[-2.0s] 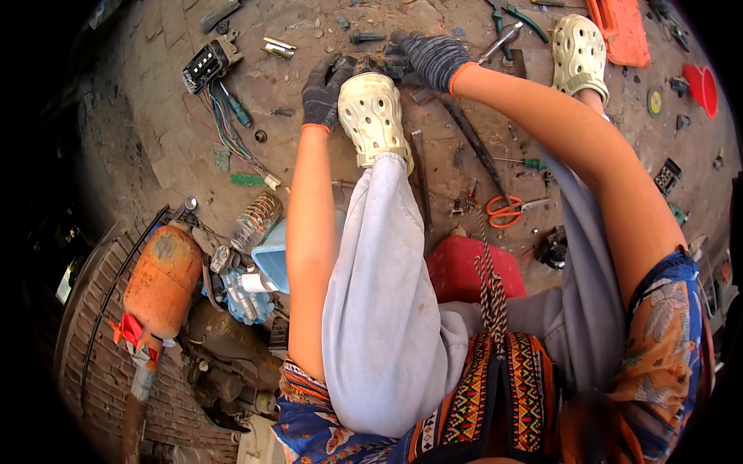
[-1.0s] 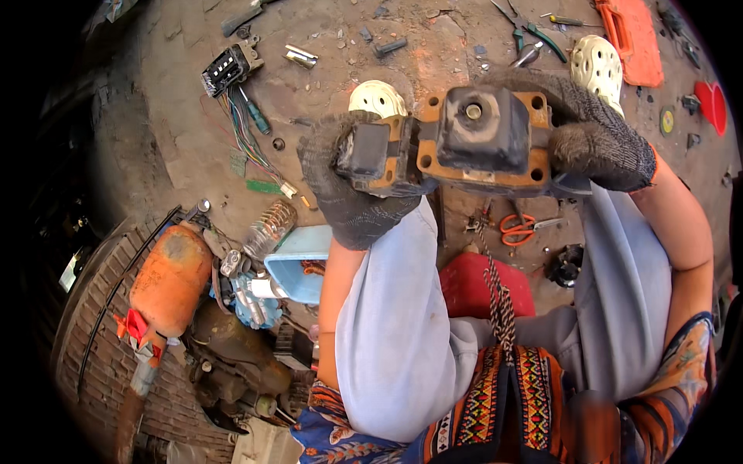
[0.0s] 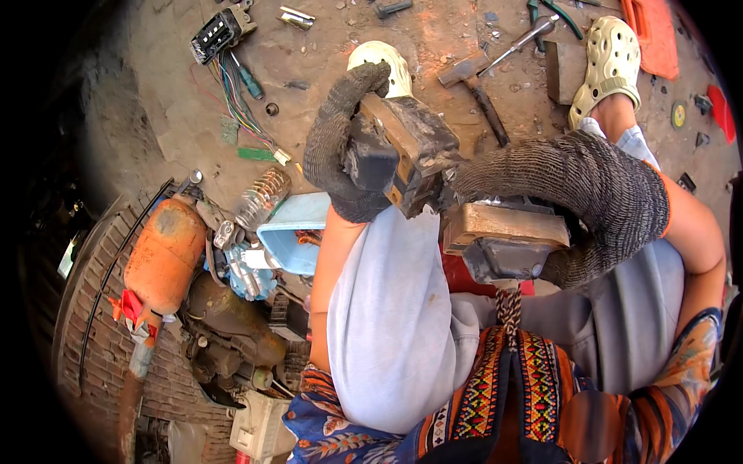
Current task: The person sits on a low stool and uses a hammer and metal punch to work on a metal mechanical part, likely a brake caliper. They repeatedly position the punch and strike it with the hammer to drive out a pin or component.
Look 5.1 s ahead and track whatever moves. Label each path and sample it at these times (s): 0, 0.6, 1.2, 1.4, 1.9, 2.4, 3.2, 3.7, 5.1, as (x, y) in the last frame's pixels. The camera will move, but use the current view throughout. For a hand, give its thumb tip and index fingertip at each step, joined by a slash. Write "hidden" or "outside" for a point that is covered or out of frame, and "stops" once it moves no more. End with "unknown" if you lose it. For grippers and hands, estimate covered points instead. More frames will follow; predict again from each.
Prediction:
rusty two-block metal assembly: (441, 188) (469, 163) (465, 130) (465, 128) (466, 109) (463, 112) (462, 128) (460, 143) (474, 145)
left hand: (408, 134)/(363, 86) (443, 154)/(387, 85) (433, 143)/(391, 87) (433, 142)/(394, 85) (448, 157)/(389, 72) (443, 157)/(399, 80) (471, 179)/(419, 63) (461, 186)/(451, 106) (442, 137)/(423, 93)
right hand: (558, 267)/(487, 178) (539, 222)/(506, 107) (532, 166)/(491, 86) (533, 163)/(491, 85) (532, 99)/(500, 81) (517, 127)/(495, 64) (497, 171)/(473, 112) (498, 171)/(471, 120) (498, 158)/(481, 143)

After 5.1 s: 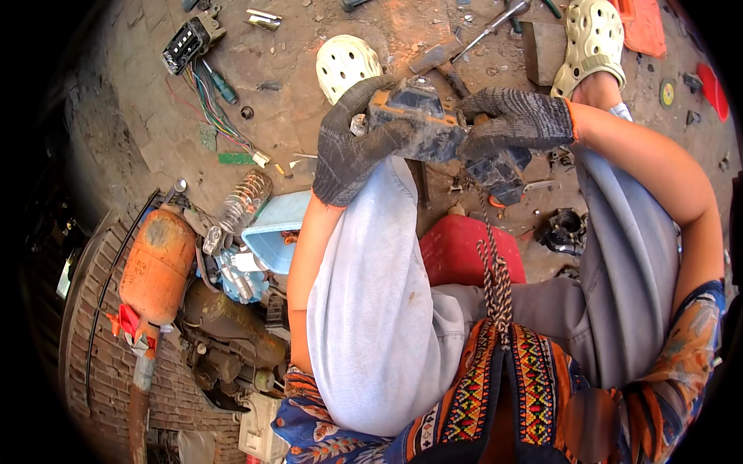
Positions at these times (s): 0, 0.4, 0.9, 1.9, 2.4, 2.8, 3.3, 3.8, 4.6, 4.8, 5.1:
rusty two-block metal assembly: (443, 135) (441, 130) (425, 108) (340, 27) (379, 53) (389, 55) (389, 55) (361, 55) (379, 66) (378, 64) (394, 85)
rusty long-handled hammer: (450, 75) (450, 75) (450, 75) (450, 75) (450, 75) (469, 106) (489, 93) (498, 79) stops
left hand: (411, 129)/(391, 84) (406, 118)/(389, 83) (382, 96)/(375, 73) (266, 21)/(295, 33) (287, 66)/(301, 74) (287, 82)/(284, 78) (422, 139)/(425, 138) (425, 65)/(424, 41) (422, 115)/(421, 105) (429, 121)/(430, 108) (374, 90)/(368, 80)
right hand: (475, 146)/(457, 131) (467, 138)/(445, 112) (467, 123)/(441, 82) (364, 29)/(362, 8) (400, 53)/(384, 26) (467, 99)/(477, 80) (485, 105)/(492, 87) (492, 49)/(498, 41) (492, 51)/(502, 39) (495, 61)/(502, 51) (498, 63)/(506, 58)

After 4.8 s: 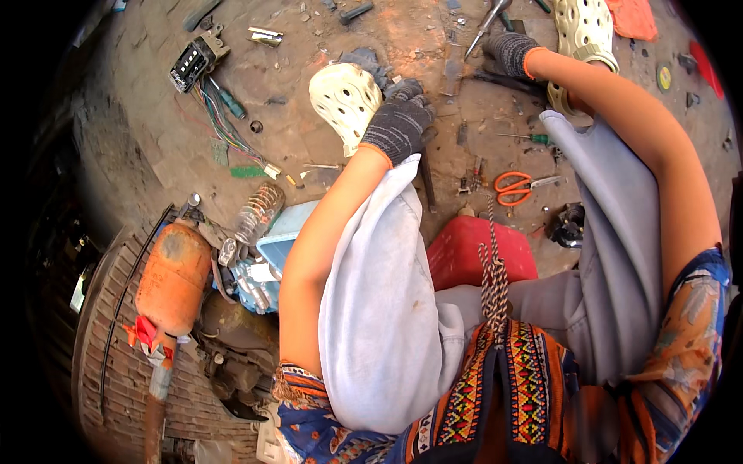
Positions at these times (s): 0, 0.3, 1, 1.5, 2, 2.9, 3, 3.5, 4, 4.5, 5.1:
rusty two-block metal assembly: (378, 74) (395, 96) stops
rusty long-handled hammer: (492, 78) (491, 76) (497, 74) (487, 78) (488, 80) (472, 105) (484, 99) (477, 79) stops
screwdriver-style metal punch: (326, 166) (326, 166) (327, 166) (284, 165) (302, 60) (310, 42) (312, 45) (306, 32) (299, 41) stops
left hand: (431, 123)/(431, 111) (376, 98)/(370, 89) (370, 180)/(361, 178) (302, 155)/(294, 155) (333, 38)/(324, 36) (340, 31)/(331, 29) (343, 32)/(334, 30) (336, 22)/(339, 27) (318, 27)/(326, 34) stops
right hand: (488, 62)/(494, 53) (491, 64)/(498, 59) (494, 64)/(503, 56) (500, 87)/(494, 67) (497, 89)/(490, 68) (457, 113)/(462, 105) (451, 95)/(462, 103) (442, 53)/(449, 58) (446, 66)/(440, 44) stops

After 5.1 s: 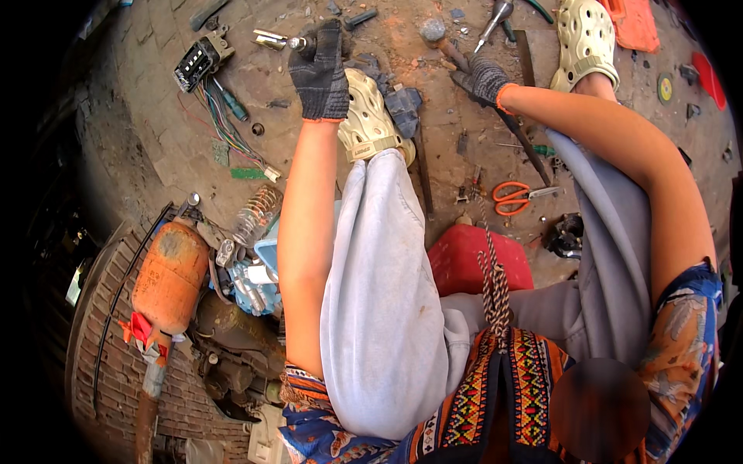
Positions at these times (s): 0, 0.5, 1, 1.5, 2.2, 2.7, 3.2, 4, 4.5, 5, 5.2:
rusty long-handled hammer: (482, 87) (485, 88) (483, 89) (596, 57) (484, 60) (481, 83) (549, 77) (496, 132) (500, 128) stops
screwdriver-style metal punch: (303, 44) (323, 40) (366, 43) (396, 39) (427, 37) (407, 40) (467, 83) (451, 69) (454, 64) (449, 56) (440, 37)
left hand: (327, 32)/(335, 38) (353, 32)/(354, 34) (380, 28)/(377, 40) (403, 32)/(398, 34) (433, 31)/(427, 23) (412, 26)/(406, 25) (474, 84)/(455, 75) (455, 65)/(444, 57) (455, 62)/(445, 52) (451, 56)/(441, 46) (444, 38)/(436, 31)
right hand: (451, 76)/(446, 49) (449, 77)/(456, 62) (461, 61)/(467, 77) (499, 107)/(460, 123) (461, 83)/(469, 71) (462, 85)/(466, 80) (530, 84)/(519, 100) (482, 127)/(485, 135) (490, 127)/(495, 129) (506, 127)/(489, 138) (490, 131)/(493, 142)

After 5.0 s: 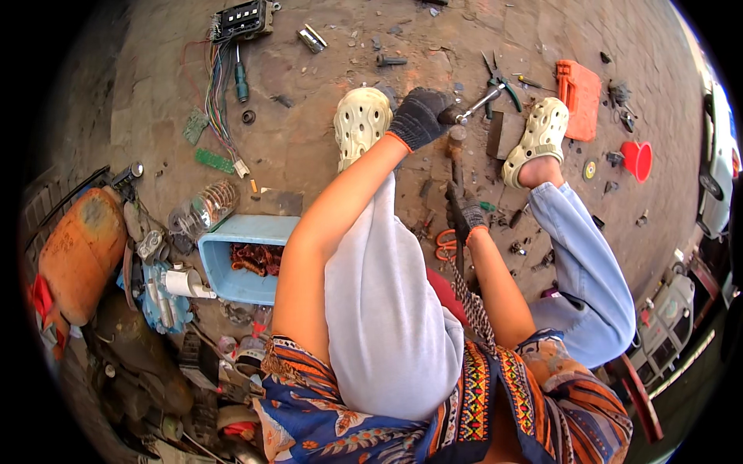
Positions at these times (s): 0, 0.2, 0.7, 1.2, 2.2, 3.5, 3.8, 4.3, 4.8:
rusty long-handled hammer: (457, 186) (455, 186) (671, 168) (597, 127) (443, 156) (484, 177) stops
screwdriver-style metal punch: (452, 116) (451, 99) (438, 87) (423, 94) (432, 128) hidden hidden hidden hidden
left hand: (454, 116)/(447, 106) (455, 101)/(449, 94) (443, 88)/(437, 84) (438, 87)/(432, 85) (432, 150)/(422, 132) (401, 202)/(418, 150) (475, 282)/(441, 260) (473, 199)/(421, 139) (492, 232)/(490, 189)
right hand: (464, 187)/(447, 194) (450, 187)/(447, 198) (661, 211)/(606, 183) (593, 157)/(565, 163) (442, 149)/(426, 145) (435, 62)/(383, 71) (448, 64)/(403, 62) (515, 168)/(466, 185) (515, 231)/(473, 242)

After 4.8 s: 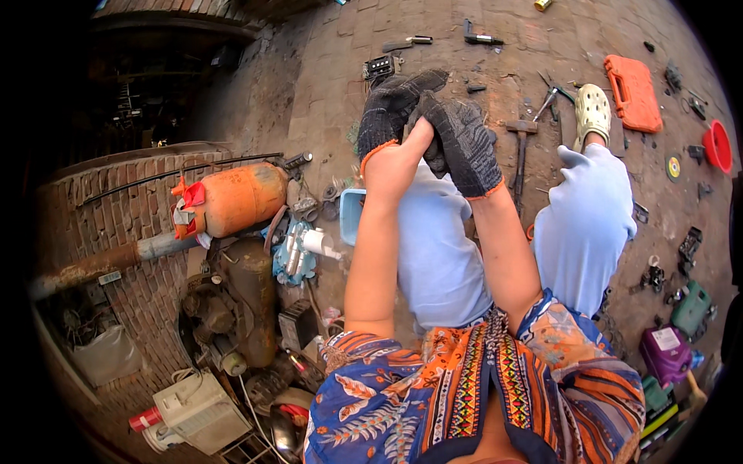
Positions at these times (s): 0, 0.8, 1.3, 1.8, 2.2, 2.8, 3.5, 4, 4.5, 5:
left hand: (432, 116)/(425, 96) (434, 127)/(430, 96) (441, 133)/(427, 91) (444, 137)/(435, 96) (440, 128)/(436, 93) (408, 103)/(429, 93) (406, 112)/(427, 112) (326, 114)/(349, 93) (410, 112)/(417, 111) (453, 95)/(456, 102)
right hand: (431, 106)/(420, 121) (434, 115)/(418, 129) (407, 146)/(406, 142) (435, 125)/(420, 122) (423, 131)/(419, 123) (422, 116)/(412, 114) (426, 110)/(421, 108) (344, 214)/(340, 195) (468, 145)/(481, 145) (469, 164)/(481, 168)

